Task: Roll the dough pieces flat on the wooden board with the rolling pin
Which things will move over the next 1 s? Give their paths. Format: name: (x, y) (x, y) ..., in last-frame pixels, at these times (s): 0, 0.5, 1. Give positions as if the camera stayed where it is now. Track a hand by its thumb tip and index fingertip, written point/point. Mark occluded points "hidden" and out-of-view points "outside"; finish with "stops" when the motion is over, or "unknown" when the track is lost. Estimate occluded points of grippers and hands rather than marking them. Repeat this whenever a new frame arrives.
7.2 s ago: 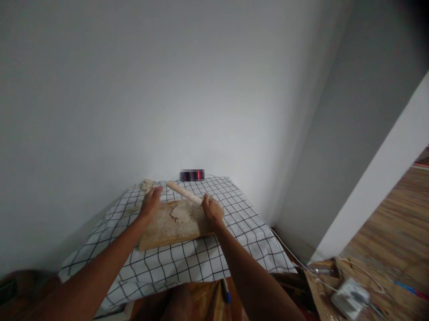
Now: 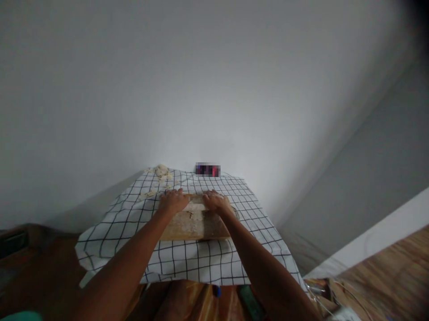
wooden rolling pin: (196, 200) (199, 207) (199, 210)
right hand: (206, 196)/(203, 198) (208, 198)/(204, 198) (209, 207)/(207, 203)

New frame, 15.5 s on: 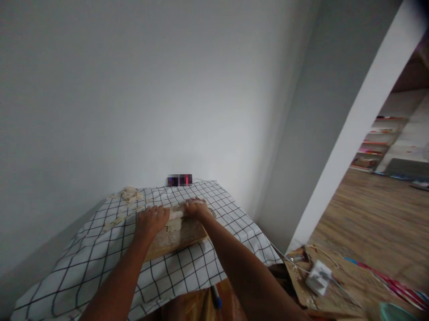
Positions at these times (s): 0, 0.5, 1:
right hand: (186, 204)/(186, 205) (185, 220)/(188, 216) (189, 215)/(188, 215)

